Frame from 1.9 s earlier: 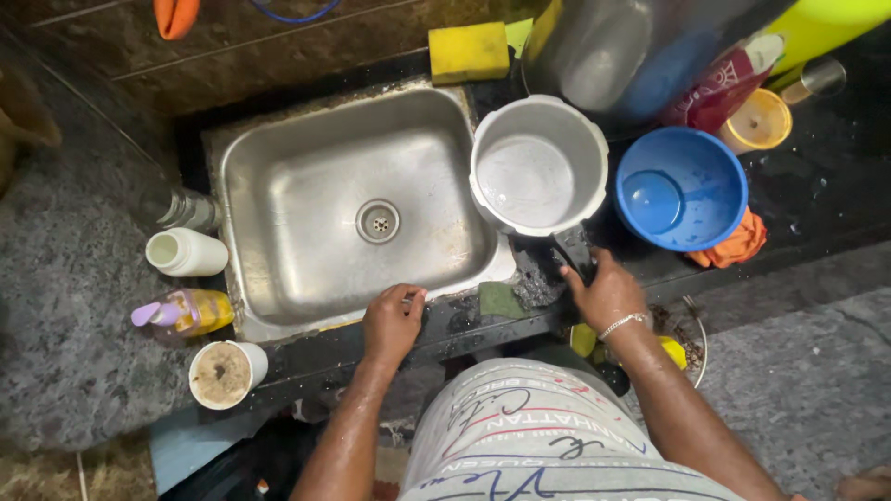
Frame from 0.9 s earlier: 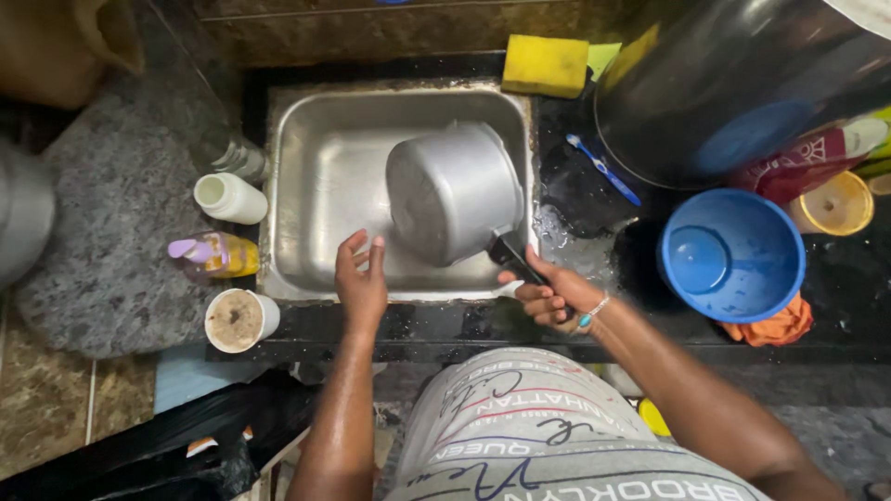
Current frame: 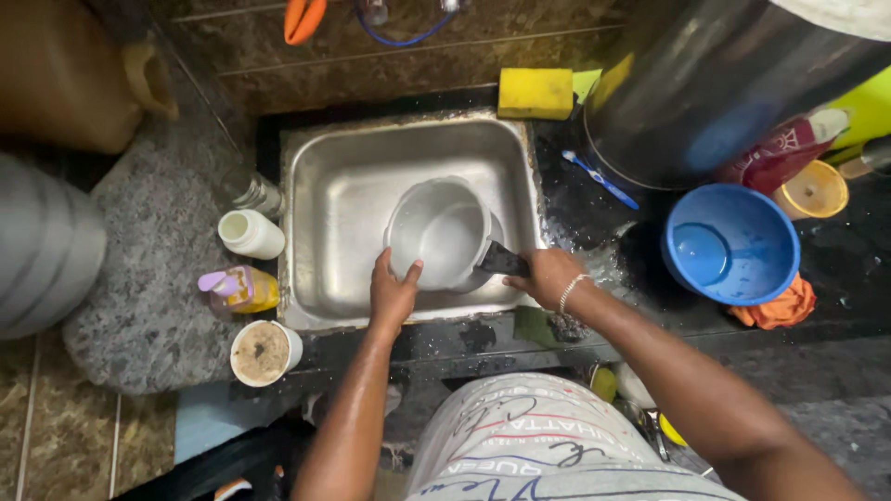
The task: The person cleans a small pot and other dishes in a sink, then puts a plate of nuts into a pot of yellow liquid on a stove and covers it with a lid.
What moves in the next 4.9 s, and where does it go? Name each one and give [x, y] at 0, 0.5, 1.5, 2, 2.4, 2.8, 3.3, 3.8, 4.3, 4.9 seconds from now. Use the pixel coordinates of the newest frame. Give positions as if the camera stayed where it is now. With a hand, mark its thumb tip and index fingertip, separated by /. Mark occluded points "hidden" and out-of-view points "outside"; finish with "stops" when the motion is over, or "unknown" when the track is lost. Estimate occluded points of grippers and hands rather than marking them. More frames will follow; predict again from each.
left hand: [418, 262]/[386, 247] [433, 268]/[421, 253] [529, 461]/[519, 449] outside outside outside outside outside outside outside
right hand: [508, 283]/[523, 269] [495, 284]/[514, 281] [589, 433]/[584, 424] outside outside outside outside outside outside outside

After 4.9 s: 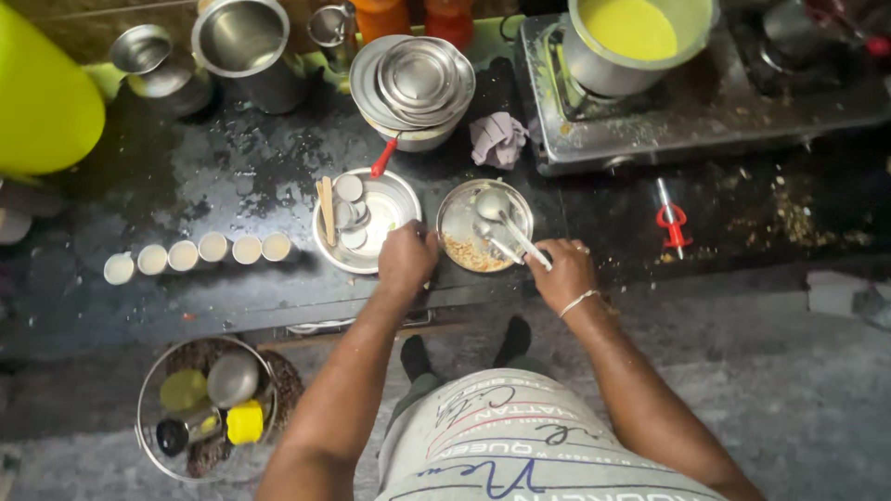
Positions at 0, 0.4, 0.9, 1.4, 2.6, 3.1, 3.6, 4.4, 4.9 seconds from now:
round shallow steel plate: [484, 225] [484, 225] [482, 226] [481, 227] [482, 227] [484, 227] [487, 226] [573, 167] outside
large steel serving spoon: [507, 223] [507, 223] [502, 219] [507, 218] [450, 110] [448, 88] stops
small steel spoon: [497, 242] [497, 242] [497, 242] [497, 242] [497, 242] [504, 236] [536, 228] [627, 66] outside
left hand: [434, 236]/[424, 234] [445, 240]/[431, 243] [434, 236]/[426, 240] [433, 246]/[424, 250] [424, 240]/[417, 247] [443, 235]/[434, 244] [451, 245]/[441, 250] [529, 161]/[539, 184] outside
right hand: [528, 257]/[538, 250] [515, 258]/[521, 251] [518, 253]/[537, 254] [539, 240]/[547, 242] [502, 164]/[520, 155] [510, 238]/[515, 235] [551, 226]/[554, 226] [660, 146]/[657, 146] outside

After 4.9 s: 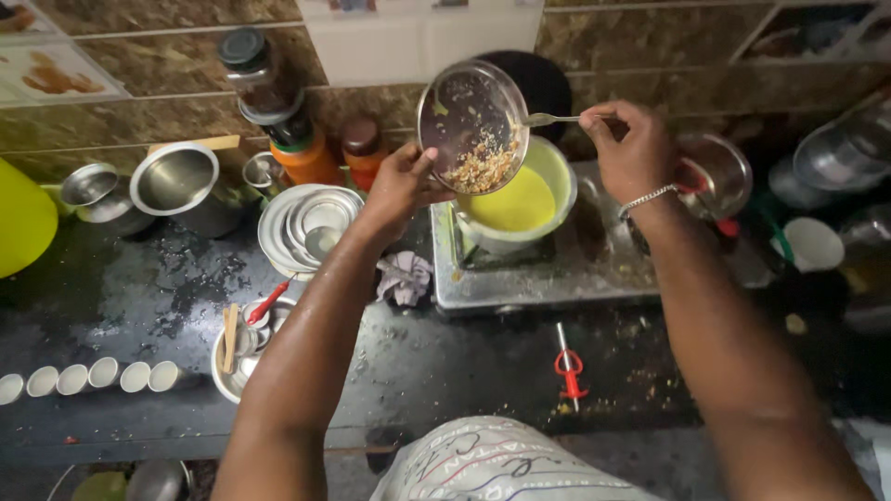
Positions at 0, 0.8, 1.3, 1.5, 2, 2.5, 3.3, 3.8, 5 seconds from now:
round shallow steel plate: [473, 127] [486, 103] [492, 89] [492, 76] [475, 77] [495, 87] [517, 93] [533, 89] [545, 96]
small steel spoon: [553, 120] [533, 110] [529, 126] [526, 117] [498, 127] [508, 125] [528, 123] hidden [568, 118]
left hand: [430, 151]/[443, 151] [442, 124]/[452, 127] [451, 112]/[459, 110] [452, 107]/[456, 104] [437, 107]/[441, 107] [453, 117]/[456, 109] [472, 117]/[467, 101] [483, 115]/[482, 99] [490, 118]/[492, 99]
right hand: [585, 119]/[589, 116] [555, 102]/[558, 102] [543, 119]/[547, 120] [538, 116]/[541, 116] [518, 118]/[520, 121] [520, 120]/[523, 120] [539, 121]/[542, 115] [568, 120]/[574, 116] [592, 121]/[593, 114]

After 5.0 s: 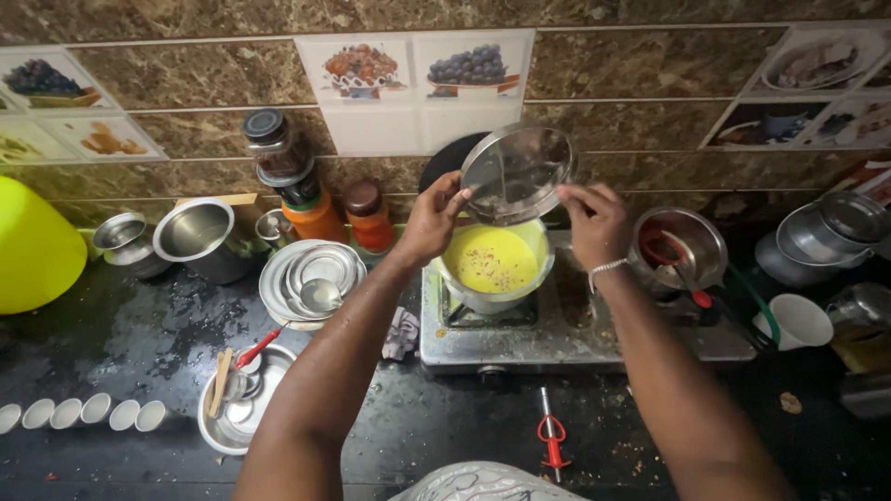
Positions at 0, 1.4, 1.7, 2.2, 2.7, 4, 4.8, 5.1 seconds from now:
round shallow steel plate: [518, 174] [510, 176] [510, 176] [503, 173] [472, 202] [494, 184] [520, 183] [509, 186]
small steel spoon: [540, 193] hidden hidden [534, 204] [526, 164] hidden hidden hidden
left hand: [469, 191]/[472, 175] [458, 199]/[458, 189] [457, 196]/[457, 185] [454, 197]/[454, 183] [458, 162]/[461, 141] [501, 156]/[518, 150] [520, 157]/[543, 132] [516, 160]/[533, 137]
right hand: [559, 198]/[559, 191] [544, 217]/[542, 205] [544, 216]/[542, 204] [553, 207]/[552, 200] [556, 168]/[550, 159] [544, 206]/[532, 198] [545, 217]/[535, 210] [568, 208]/[556, 199]

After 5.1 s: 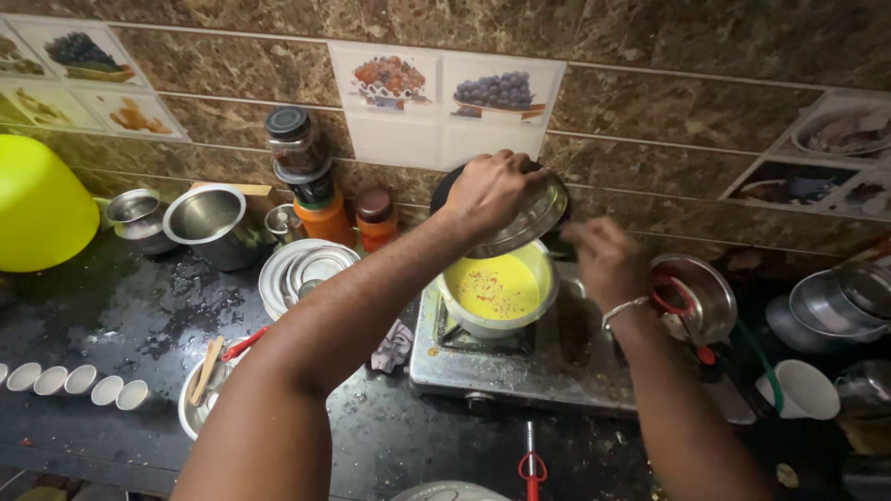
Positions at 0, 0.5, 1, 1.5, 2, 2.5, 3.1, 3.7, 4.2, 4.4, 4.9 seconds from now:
round shallow steel plate: [518, 216] [515, 218] [514, 215] [497, 213] [182, 370] [370, 313] [460, 301] [474, 291] [482, 283] stops
small steel spoon: hidden hidden hidden hidden [548, 290] [559, 288] [615, 364] [585, 350] [577, 339] [582, 342] [517, 302]
left hand: [528, 191]/[549, 170] [533, 197]/[556, 184] [520, 192]/[540, 173] [492, 200]/[514, 165] [104, 383]/[115, 379] [299, 313]/[322, 321] [442, 336]/[452, 320] [456, 342]/[475, 296] [462, 340]/[482, 293] [464, 342]/[485, 294] [447, 343]/[436, 300]
right hand: [576, 245]/[564, 235] [591, 226]/[579, 220] [545, 257]/[534, 247] [539, 260]/[533, 253] [567, 307]/[569, 305] [578, 305]/[575, 306] [632, 389]/[626, 387] [603, 372]/[598, 371] [599, 361]/[594, 360] [603, 365]/[597, 363] [540, 315]/[536, 312]

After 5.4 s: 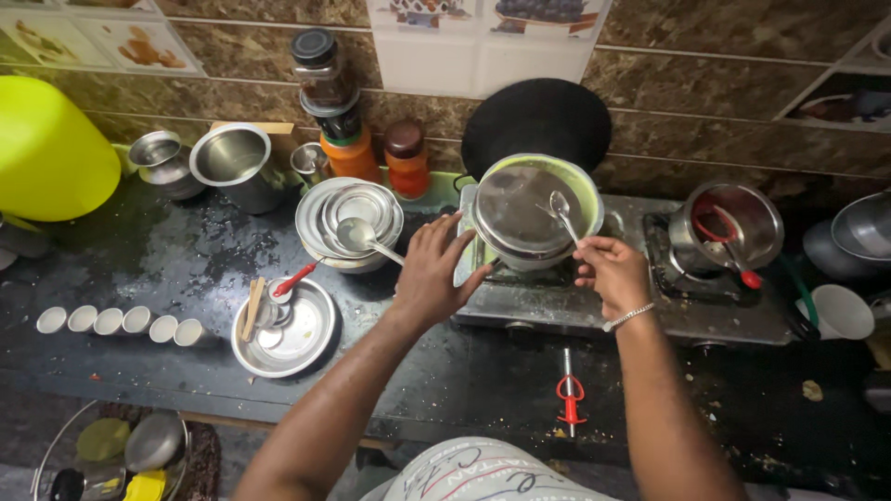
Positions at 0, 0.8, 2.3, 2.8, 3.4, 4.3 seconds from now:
small steel spoon: [567, 221] [523, 238] hidden hidden hidden hidden
left hand: [486, 270]/[472, 230] [503, 271]/[481, 223] outside outside outside outside
right hand: [582, 246]/[583, 243] [545, 255]/[564, 259] outside outside outside outside

